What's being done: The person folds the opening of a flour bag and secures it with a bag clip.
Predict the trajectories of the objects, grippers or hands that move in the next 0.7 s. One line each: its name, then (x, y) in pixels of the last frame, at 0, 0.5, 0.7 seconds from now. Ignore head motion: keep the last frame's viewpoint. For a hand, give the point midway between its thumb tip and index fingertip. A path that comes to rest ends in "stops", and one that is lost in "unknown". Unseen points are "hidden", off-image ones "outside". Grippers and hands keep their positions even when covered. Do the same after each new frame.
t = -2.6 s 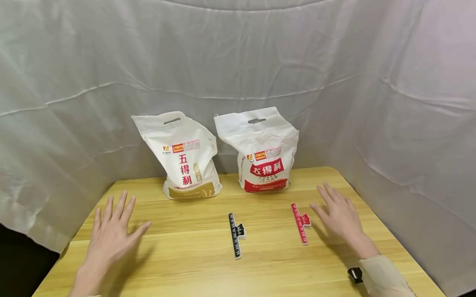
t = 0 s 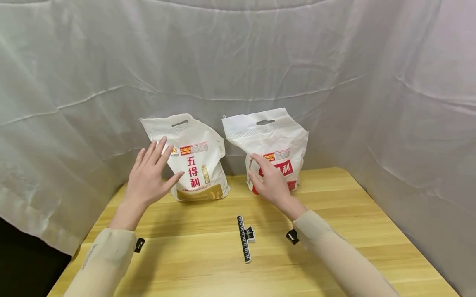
left hand: (178, 160) (184, 147) (189, 144)
right hand: (251, 163) (238, 157) (234, 155)

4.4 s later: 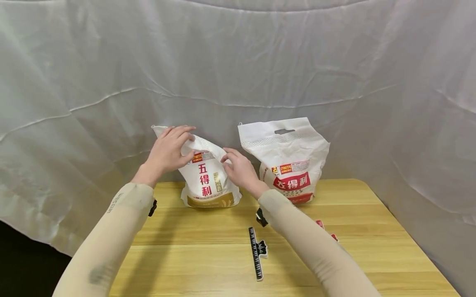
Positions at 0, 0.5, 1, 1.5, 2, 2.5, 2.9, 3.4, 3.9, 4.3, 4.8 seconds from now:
right hand: (225, 163) (224, 157) (226, 154) (228, 154) (228, 156) (229, 156) (229, 157) (230, 159) (235, 163) (241, 172) (250, 196)

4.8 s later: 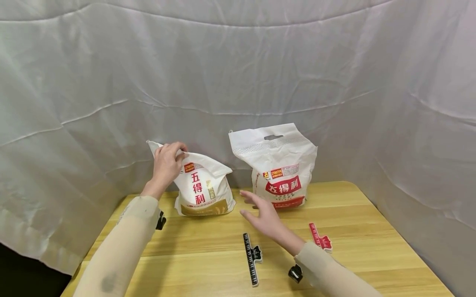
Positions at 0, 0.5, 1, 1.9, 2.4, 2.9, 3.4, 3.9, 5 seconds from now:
black bag clip: (252, 258) (252, 258) (252, 258) (252, 259) (253, 258) (254, 252) (253, 248) (250, 233) (242, 198)
right hand: (242, 201) (252, 217) (256, 234) (257, 251) (257, 250) (259, 245) (259, 240) (256, 227) (248, 196)

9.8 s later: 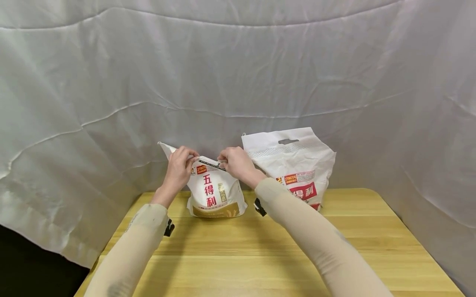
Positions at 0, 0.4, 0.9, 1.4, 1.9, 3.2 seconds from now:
left hand: (199, 157) (199, 157) (199, 156) (199, 156) (198, 160) (233, 175)
right hand: (220, 163) (220, 162) (221, 159) (224, 161) (227, 164) (263, 172)

